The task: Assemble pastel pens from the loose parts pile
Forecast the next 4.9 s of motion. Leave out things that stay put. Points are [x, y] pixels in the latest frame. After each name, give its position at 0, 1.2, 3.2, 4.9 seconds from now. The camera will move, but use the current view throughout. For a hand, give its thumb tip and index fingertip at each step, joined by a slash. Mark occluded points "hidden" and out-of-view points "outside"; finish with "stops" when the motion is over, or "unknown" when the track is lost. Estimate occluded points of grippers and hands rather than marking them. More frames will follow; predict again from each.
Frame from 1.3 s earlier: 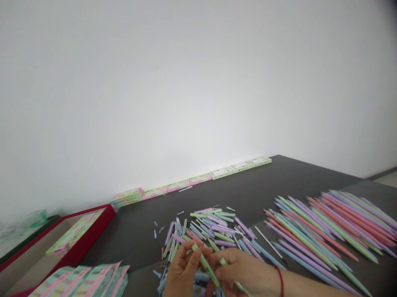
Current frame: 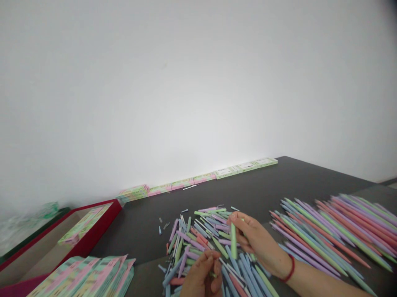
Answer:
green pen barrel: [233, 241] [224, 273] [223, 267] [201, 253]
left hand: [215, 255]/[217, 257] [224, 262]/[220, 268] [216, 270]/[215, 247] [212, 250]/[212, 264]
right hand: [231, 217]/[232, 229] [228, 293]/[202, 236] [219, 290]/[199, 242] [225, 240]/[230, 247]

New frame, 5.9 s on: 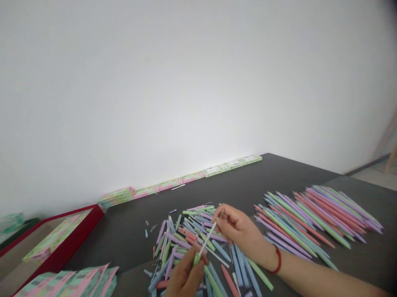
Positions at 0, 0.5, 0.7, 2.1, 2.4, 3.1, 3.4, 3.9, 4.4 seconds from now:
green pen barrel: [197, 261] [183, 252] [183, 251] [185, 250] [189, 253] [195, 262] [198, 266] [198, 265] [196, 264]
white pen refill: hidden hidden hidden [221, 260] [212, 268] [210, 268] stops
left hand: [201, 255]/[204, 265] [191, 248]/[192, 270] [191, 247]/[191, 268] [194, 244]/[198, 256] [202, 251]/[197, 261] unknown
right hand: [215, 217]/[217, 225] [216, 246]/[214, 248] [214, 252]/[213, 250] [212, 252]/[216, 251] [205, 253]/[206, 255] [201, 246]/[204, 245] [200, 249]/[204, 248] [199, 248]/[203, 248] [197, 245]/[201, 245]

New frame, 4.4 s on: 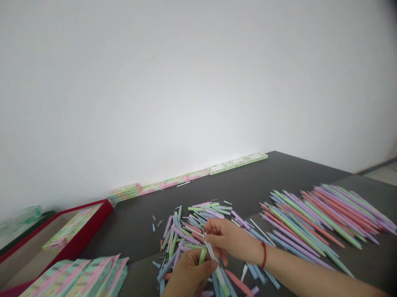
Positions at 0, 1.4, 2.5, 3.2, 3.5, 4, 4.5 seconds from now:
green pen barrel: [202, 257] [202, 252] hidden [213, 265] [210, 261] [210, 268] [208, 269]
white pen refill: [215, 262] [210, 260] [221, 251] [219, 251] [219, 243] stops
left hand: [218, 261]/[216, 268] [213, 253]/[210, 261] unknown
right hand: [203, 240]/[207, 240] [219, 285]/[218, 292] [217, 229]/[220, 230] [215, 236]/[218, 237] [219, 225]/[221, 233] [218, 228]/[220, 238] [219, 227]/[220, 237]

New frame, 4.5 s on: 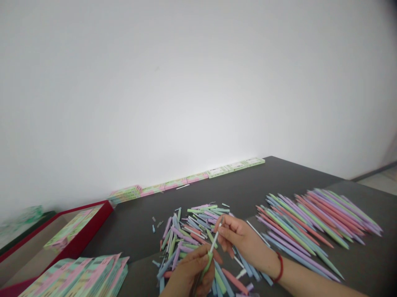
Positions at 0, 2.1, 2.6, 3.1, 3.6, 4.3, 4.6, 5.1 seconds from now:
white pen refill: [215, 239] [197, 234] [200, 235] [200, 236] [202, 238] [205, 241] stops
green pen tip section: hidden hidden hidden [228, 212] [226, 222] [223, 228] stops
left hand: [212, 257]/[216, 264] [196, 244]/[200, 247] [196, 245]/[200, 250] [194, 245]/[200, 245] unknown
right hand: [216, 226]/[218, 235] [212, 240]/[213, 239] [214, 239]/[214, 232] [225, 211]/[224, 216] [221, 222]/[224, 225] [220, 229]/[223, 230] [221, 231]/[223, 231] [221, 232]/[223, 232]

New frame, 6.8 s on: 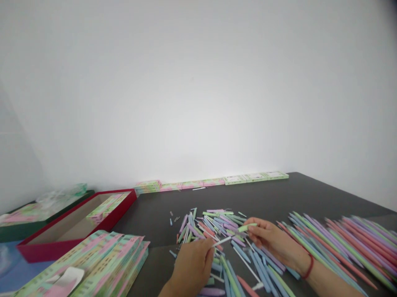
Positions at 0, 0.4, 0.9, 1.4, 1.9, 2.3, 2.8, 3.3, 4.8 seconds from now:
white pen refill: [222, 241] [221, 240] [223, 240] [224, 247] [220, 252] [222, 237] [229, 240] [220, 232] [220, 231]
green pen tip section: [247, 227] [249, 225] [247, 227] [240, 241] [236, 247] [248, 221] [272, 215] [241, 244] [243, 231]
left hand: [211, 248]/[215, 254] [211, 247]/[215, 254] [211, 248]/[216, 256] [215, 251]/[217, 260] [216, 254]/[215, 265] [214, 245]/[218, 254] [223, 249]/[223, 265] [217, 243]/[219, 256] [217, 243]/[219, 254]
right hand: [247, 228]/[245, 231] [248, 227]/[246, 227] [247, 228]/[246, 231] [239, 243]/[238, 243] [238, 247]/[236, 250] [249, 222]/[247, 222] [269, 211]/[268, 211] [243, 246]/[245, 250] [241, 234]/[244, 245]

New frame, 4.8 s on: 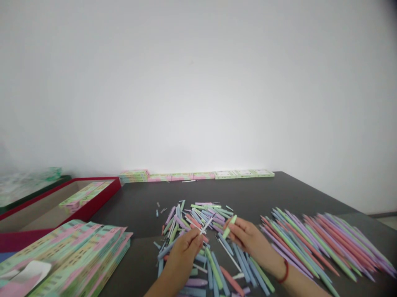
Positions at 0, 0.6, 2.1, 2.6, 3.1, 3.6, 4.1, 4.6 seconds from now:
green pen barrel: hidden hidden hidden [215, 271] [197, 239] [196, 273] [193, 271] [190, 270]
white pen refill: [206, 226] [210, 234] [220, 251] [223, 247] [226, 277] [219, 254] [228, 249] [213, 246]
green pen tip section: [230, 227] [246, 220] [226, 234] [230, 226] [212, 252] [195, 237] [191, 233] [188, 229]
left hand: [203, 238]/[204, 248] [206, 243]/[204, 257] [220, 256]/[219, 271] [221, 255]/[226, 263] [207, 230]/[208, 239] [190, 223]/[192, 229] unknown
right hand: [227, 229]/[229, 240] [247, 215]/[245, 220] [225, 232]/[221, 241] [230, 225]/[223, 244] [209, 240]/[211, 265] [220, 266]/[209, 261] [237, 270]/[226, 262] [219, 269]/[206, 260]

